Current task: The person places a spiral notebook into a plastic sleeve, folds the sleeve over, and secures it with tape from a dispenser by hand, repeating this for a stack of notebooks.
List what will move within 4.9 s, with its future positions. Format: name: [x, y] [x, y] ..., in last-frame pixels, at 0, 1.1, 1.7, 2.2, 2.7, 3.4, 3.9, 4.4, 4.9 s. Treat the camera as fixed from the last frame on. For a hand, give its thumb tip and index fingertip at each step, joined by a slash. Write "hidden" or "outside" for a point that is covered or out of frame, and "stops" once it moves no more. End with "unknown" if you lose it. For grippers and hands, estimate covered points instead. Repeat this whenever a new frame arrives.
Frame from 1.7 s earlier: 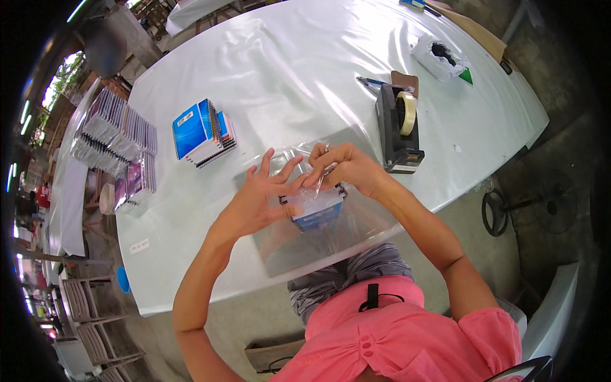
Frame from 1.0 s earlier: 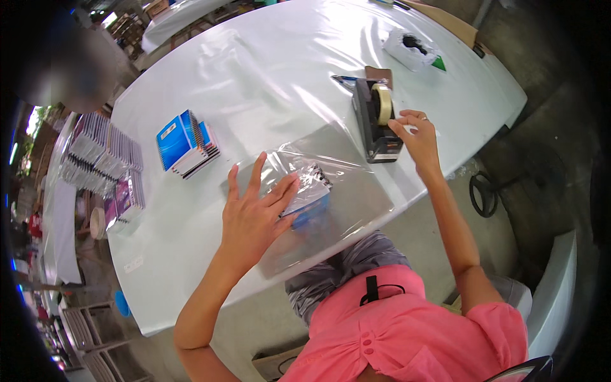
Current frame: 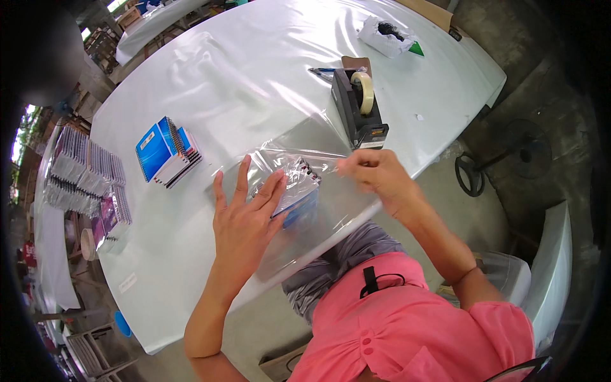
plastic-wrapped notebook bundle: [295, 191] [294, 191] [294, 202] [119, 239] [94, 226] stops
stack of blue spiral notebooks: [159, 151] [159, 151] [159, 151] [159, 151] [159, 151] [159, 151] [157, 148] [174, 160] [264, 198]
left hand: [280, 216]/[285, 179] [285, 188]/[280, 161] [291, 230]/[276, 159] [140, 261]/[126, 222] [115, 230]/[88, 223] [142, 193]/[104, 187] [173, 170]/[166, 139] [193, 195]/[192, 160] [282, 231]/[198, 195]
right hand: [341, 168]/[344, 174] [298, 207]/[310, 214] [318, 181]/[306, 172] [321, 169]/[303, 156] [324, 169]/[306, 155] [325, 171]/[306, 157] [320, 171]/[303, 157] [215, 149]/[214, 169] [287, 226]/[274, 170]

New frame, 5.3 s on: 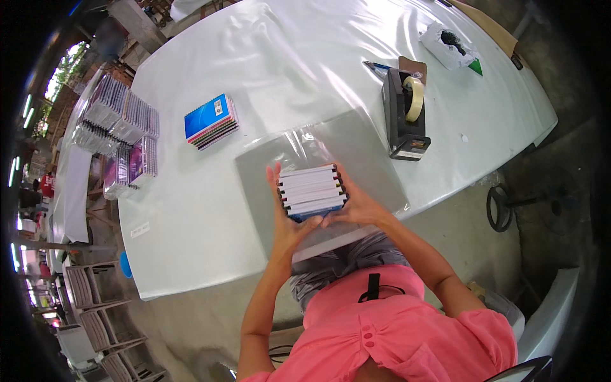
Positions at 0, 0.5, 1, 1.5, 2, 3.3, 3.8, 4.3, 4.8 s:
stack of blue spiral notebooks: [311, 193] [341, 184] [350, 170] [311, 174] [311, 178] stops
left hand: [330, 218]/[267, 165] [318, 220]/[297, 175] [317, 224]/[294, 182] [301, 203]/[278, 171] [292, 186]/[281, 166] [283, 210]/[274, 187] [282, 208]/[272, 180] [294, 217]/[277, 194] [299, 223]/[284, 198]
right hand: [323, 226]/[323, 161] [342, 206]/[353, 160] [351, 197]/[361, 140] [325, 202]/[323, 144] [313, 172]/[318, 160] [357, 174]/[348, 167] [372, 197]/[367, 180] [348, 207]/[343, 182] [359, 198]/[348, 174]

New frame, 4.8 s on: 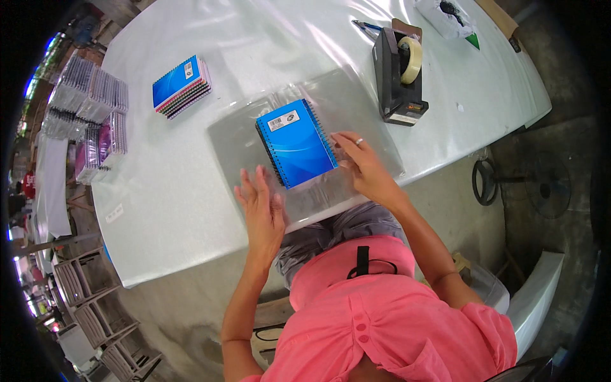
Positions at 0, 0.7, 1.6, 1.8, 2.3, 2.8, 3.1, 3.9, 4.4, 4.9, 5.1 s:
clear plastic wrapping sheet: [304, 153] [304, 153] [299, 151] [299, 150] [291, 143] [294, 147] [292, 147] [296, 149] [292, 150] [279, 152] [277, 153]
left hand: [277, 194]/[259, 166] [258, 180]/[235, 154] [246, 184]/[227, 160] [245, 169]/[220, 142] [280, 129]/[245, 120] [272, 133]/[247, 121] [283, 135]/[250, 122] [279, 133]/[251, 121] [273, 142]/[245, 126] [253, 192]/[245, 168] [252, 204]/[216, 186]
right hand: [344, 165]/[332, 138] [384, 145]/[394, 132] [379, 147]/[383, 139] [351, 158]/[352, 144] [299, 181]/[300, 171] [349, 165]/[313, 167] [350, 165]/[313, 171] [326, 146]/[298, 143] [314, 154]/[294, 144] [305, 162]/[295, 143] [304, 161]/[293, 147]

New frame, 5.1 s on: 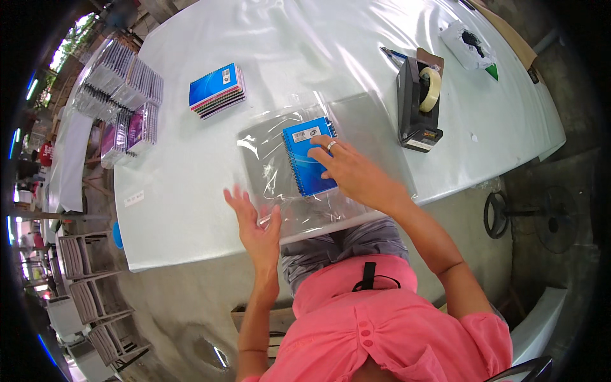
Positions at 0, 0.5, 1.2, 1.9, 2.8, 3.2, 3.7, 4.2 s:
clear plastic wrapping sheet: [301, 164] [305, 163] [313, 158] [318, 162] [324, 165] stops
left hand: [272, 208]/[240, 186] [318, 236]/[322, 203] [271, 124]/[295, 105] [291, 164]/[328, 140] [301, 148]/[325, 138] [301, 143]/[332, 115] [309, 140]/[343, 95] [307, 143]/[333, 89]
right hand: [324, 175]/[316, 160] [292, 192]/[312, 177] [311, 187]/[319, 188] [313, 188]/[316, 188] [350, 171]/[325, 169] [350, 172]/[324, 170] [422, 126]/[421, 122] [443, 118]/[438, 117]

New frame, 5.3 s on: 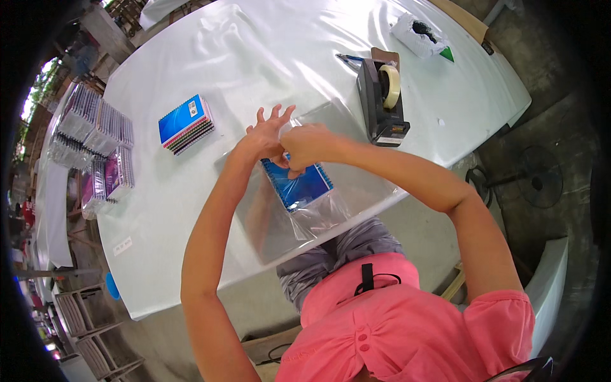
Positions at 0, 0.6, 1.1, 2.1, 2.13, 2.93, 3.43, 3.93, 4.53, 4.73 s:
clear plastic wrapping sheet: [302, 186] [299, 173] stops
left hand: [285, 170]/[293, 107] [272, 169]/[256, 164] [300, 200]/[250, 161] [257, 206]/[227, 155] [261, 211]/[232, 158] [292, 196]/[280, 167] [295, 192]/[283, 163] [290, 187]/[288, 168] [288, 156]/[271, 124] [285, 164]/[284, 148]
right hand: [296, 180]/[301, 167] [297, 169]/[308, 151] [313, 192]/[314, 134] [336, 183]/[327, 121] [338, 183]/[327, 122] [310, 200]/[309, 158] [311, 193]/[307, 167] [307, 181]/[309, 165] [300, 152]/[298, 137] [304, 154]/[289, 142]

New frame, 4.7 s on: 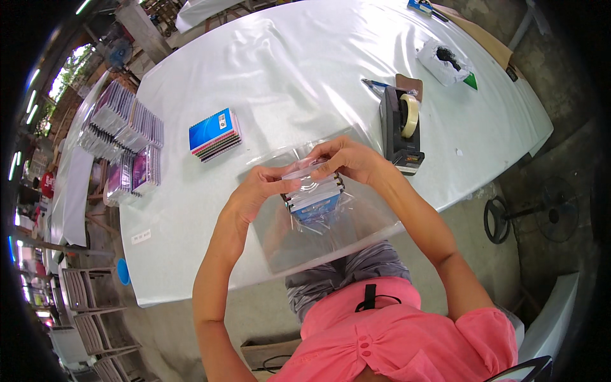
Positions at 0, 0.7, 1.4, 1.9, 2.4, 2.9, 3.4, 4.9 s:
clear plastic wrapping sheet: [312, 191] [317, 196] [322, 201] [320, 201] [317, 201] [319, 197] stops
piece of clear tape: hidden hidden hidden [408, 162] [310, 196] [313, 206] hidden hidden
left hand: [299, 186]/[300, 170] [304, 224]/[312, 176] [303, 214]/[311, 180] unknown
right hand: [317, 178]/[305, 165] [342, 203]/[312, 185] [412, 139]/[415, 143] [408, 170]/[407, 174] [315, 199]/[320, 212] [318, 204]/[321, 222] [307, 248]/[311, 245] [357, 177]/[363, 178]

